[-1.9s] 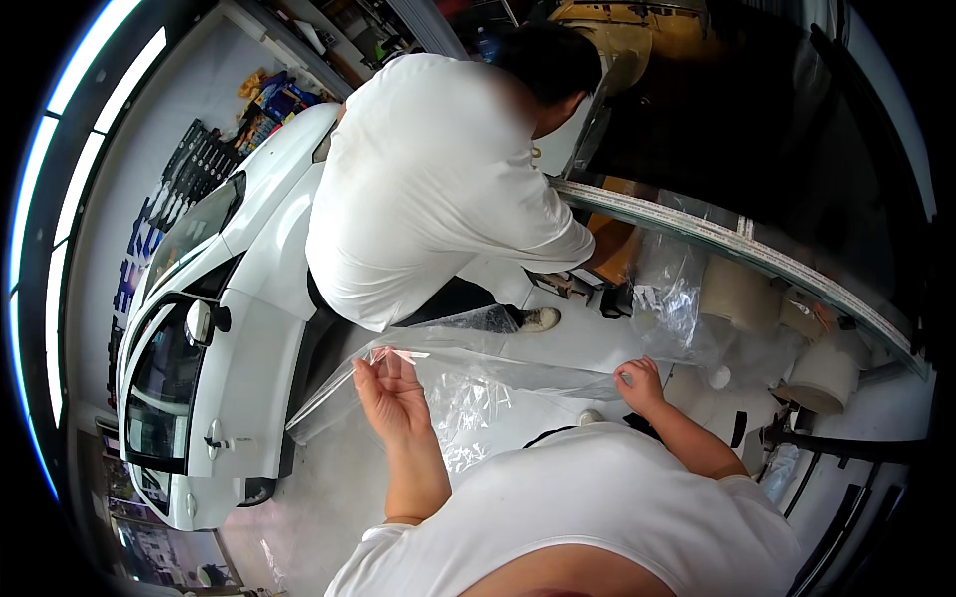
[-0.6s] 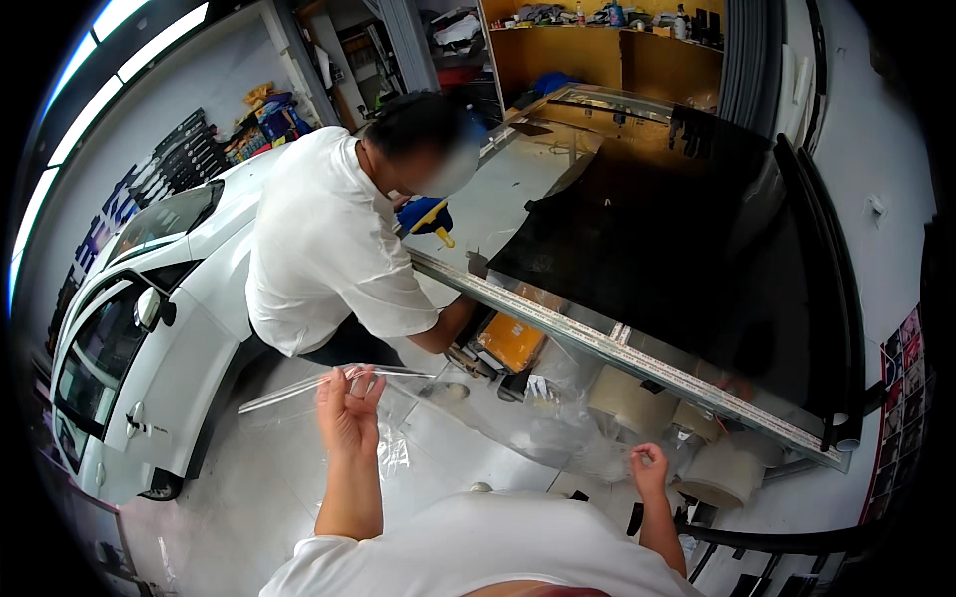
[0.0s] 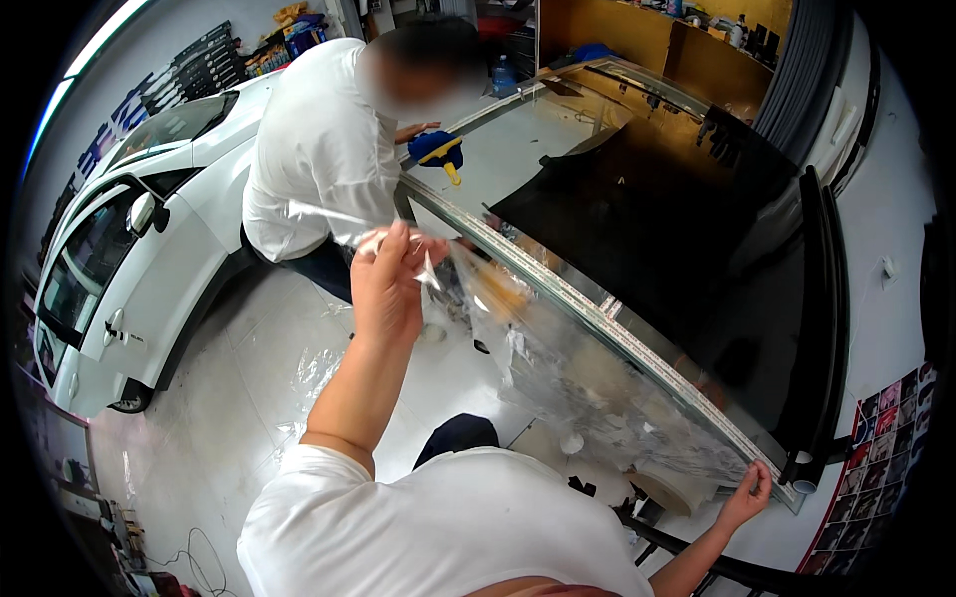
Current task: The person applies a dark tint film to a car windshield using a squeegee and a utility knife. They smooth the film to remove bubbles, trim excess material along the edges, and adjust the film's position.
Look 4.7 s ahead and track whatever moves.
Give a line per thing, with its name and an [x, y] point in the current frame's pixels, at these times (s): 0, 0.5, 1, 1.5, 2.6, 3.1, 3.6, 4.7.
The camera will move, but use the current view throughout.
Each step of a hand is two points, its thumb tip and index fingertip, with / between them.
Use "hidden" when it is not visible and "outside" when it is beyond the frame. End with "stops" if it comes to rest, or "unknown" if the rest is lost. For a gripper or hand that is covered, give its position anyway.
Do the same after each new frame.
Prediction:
clear plastic film sheet: [560, 373] [639, 264] [657, 206] [691, 238] [655, 279] [650, 298] [663, 297] [673, 290]
left hand: [393, 225]/[403, 238] [560, 57]/[563, 75] [635, 47]/[627, 61] [680, 91]/[666, 99] [567, 209]/[555, 197] [563, 226]/[556, 223] [567, 213]/[561, 216] [569, 188]/[566, 189]
right hand: [754, 469]/[755, 464] [861, 418]/[864, 413] [881, 365]/[881, 367] [852, 332]/[850, 337] [782, 322]/[786, 328] [790, 388]/[797, 398] [785, 427]/[783, 432] [768, 441]/[776, 448]

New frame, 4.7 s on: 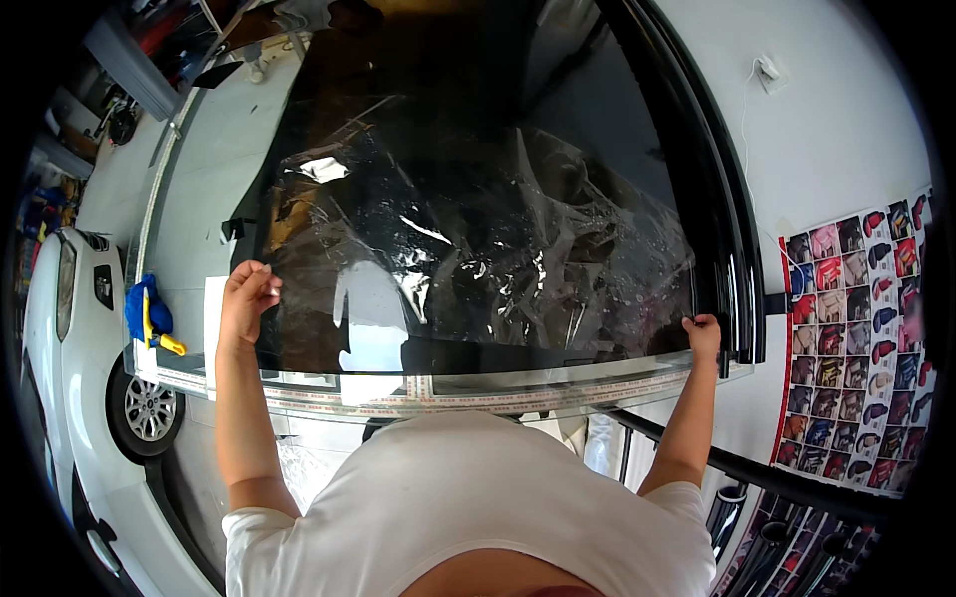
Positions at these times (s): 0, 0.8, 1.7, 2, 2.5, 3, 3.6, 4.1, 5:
clear plastic film sheet: [478, 246] [472, 236] [460, 234] [454, 236] [450, 244] [468, 251] [400, 272] stops
dark tint film sheet: [471, 164] [471, 164] [471, 164] [471, 164] [471, 164] [471, 164] [427, 226] [409, 239] [391, 254]
left hand: [265, 266]/[263, 271] [242, 208]/[241, 209] [295, 285]/[288, 295] [300, 288]/[293, 295] [299, 292]/[297, 295] [259, 289]/[258, 286] [237, 338]/[219, 318] [204, 336]/[189, 311] [194, 338]/[180, 314]
right hand: [684, 321]/[697, 322] [741, 254]/[742, 249] [706, 302]/[708, 299] [711, 303]/[713, 300] [717, 307]/[718, 303] [704, 284]/[723, 278] [526, 317]/[524, 303] [513, 329]/[512, 313] [431, 388]/[424, 358]

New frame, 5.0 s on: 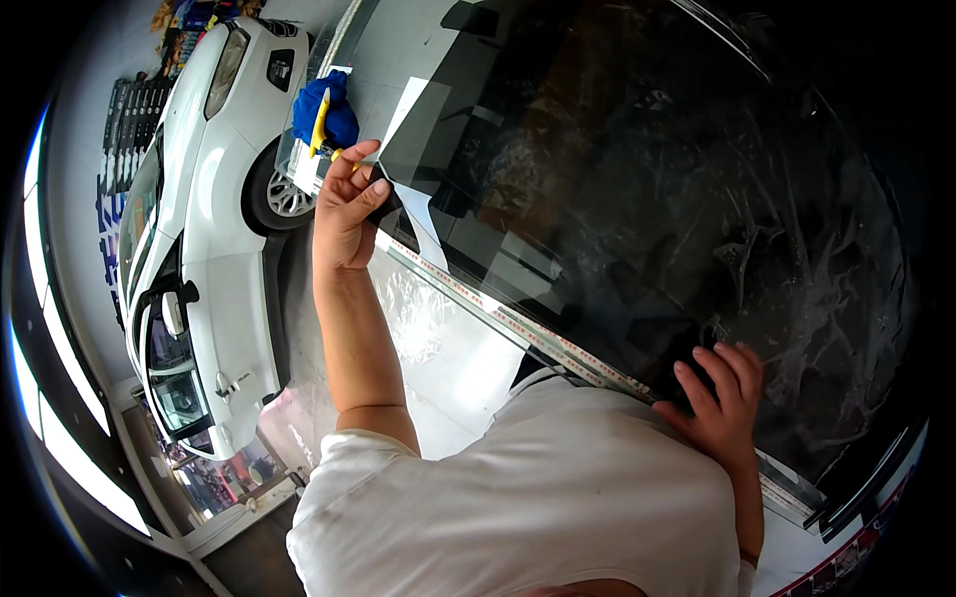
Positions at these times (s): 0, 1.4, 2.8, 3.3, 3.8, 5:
clear plastic film sheet: [710, 231] [710, 231] [724, 252] [746, 248] [751, 249] [806, 279]
dark tint film sheet: [687, 187] [667, 198] [745, 169] stops
left hand: [385, 183]/[373, 143] [349, 191]/[328, 141] [573, 194]/[540, 181] [580, 183]/[565, 190] [569, 175]/[555, 190] [540, 126]/[540, 145]
right hand: [663, 401]/[682, 369] [667, 403]/[669, 392] [833, 454]/[845, 456] [825, 451]/[833, 464] [827, 446]/[832, 454] [825, 444]/[820, 434]

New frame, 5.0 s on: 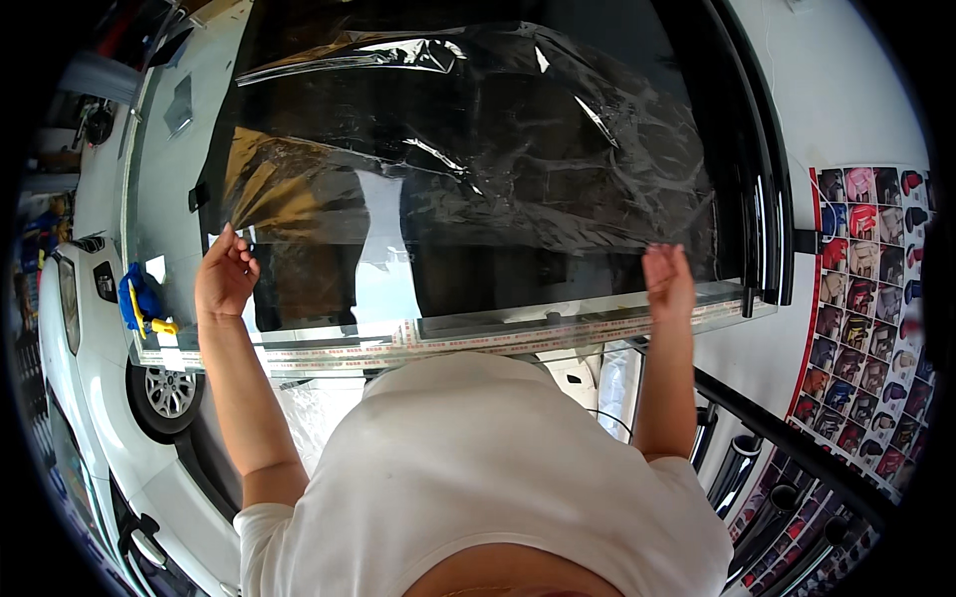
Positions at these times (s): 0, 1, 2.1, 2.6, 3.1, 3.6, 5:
clear plastic film sheet: [478, 157] [458, 158] [475, 138] [475, 151] [474, 147] [491, 127] [471, 127]
left hand: [225, 226]/[231, 236] [280, 248]/[275, 264] [292, 251]/[285, 267] [288, 262]/[268, 271] [282, 272]/[261, 280] [280, 242]/[268, 237] [386, 269]/[348, 227]
right hand: [679, 247]/[667, 246] [730, 244]/[728, 244] [729, 247]/[728, 245] [729, 250]/[728, 251] [762, 248]/[756, 252] [723, 250]/[721, 250] [774, 228]/[767, 232]

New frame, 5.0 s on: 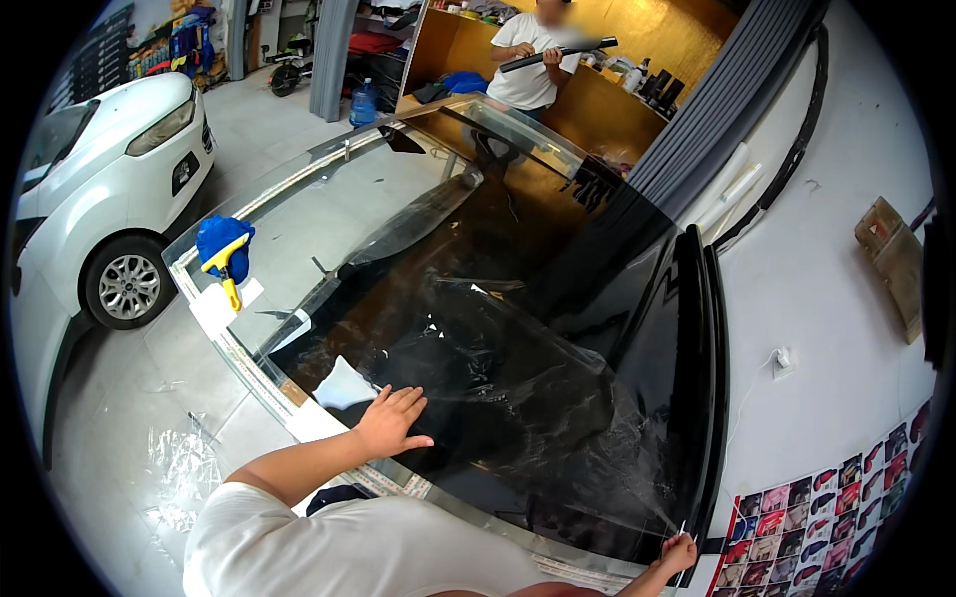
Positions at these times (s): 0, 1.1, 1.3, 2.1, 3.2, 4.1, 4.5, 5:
left hand: [431, 443]/[424, 400] [388, 429]/[394, 397] [376, 447]/[387, 422] [346, 382]/[347, 342] [341, 377]/[343, 341] unknown
right hand: [689, 533]/[683, 536] [633, 503]/[654, 496] [513, 450]/[527, 430] [577, 515]/[592, 506] [580, 493]/[603, 481] [618, 508]/[635, 503] [635, 449]/[642, 445] [621, 422]/[631, 416]

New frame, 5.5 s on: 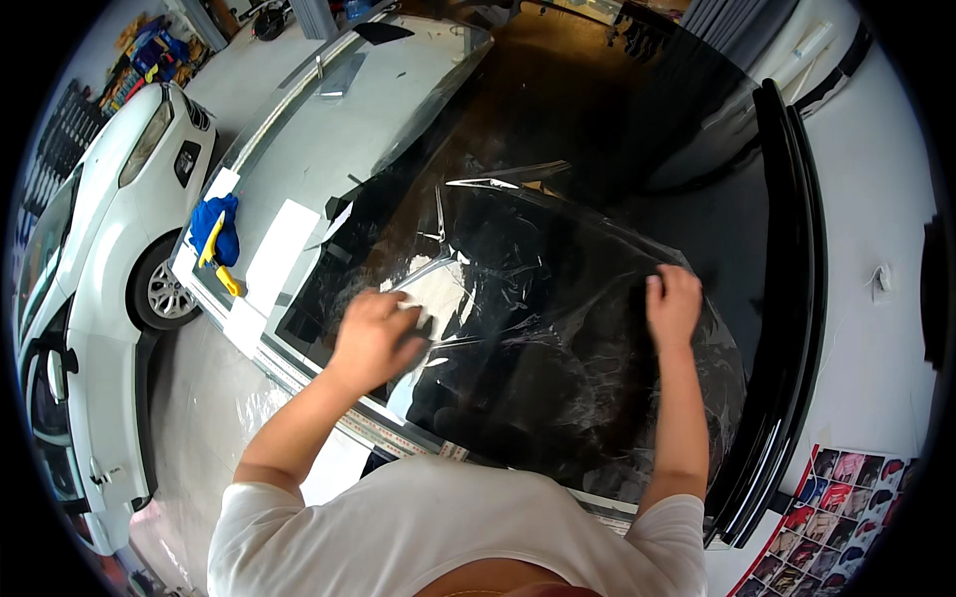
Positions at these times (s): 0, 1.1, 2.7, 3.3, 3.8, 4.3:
clear plastic film sheet: [553, 328] [553, 328] [539, 294] [543, 313] [538, 295] [532, 303]
left hand: [415, 346]/[417, 315] [516, 157]/[506, 136] [450, 138]/[449, 138] [426, 139]/[422, 129] [398, 117]/[401, 109] [318, 97]/[322, 91]
right hand: [655, 283]/[661, 274] [581, 216]/[600, 193] [685, 270]/[707, 252] [731, 402]/[739, 405] [737, 374]/[755, 371] [735, 379]/[750, 373]

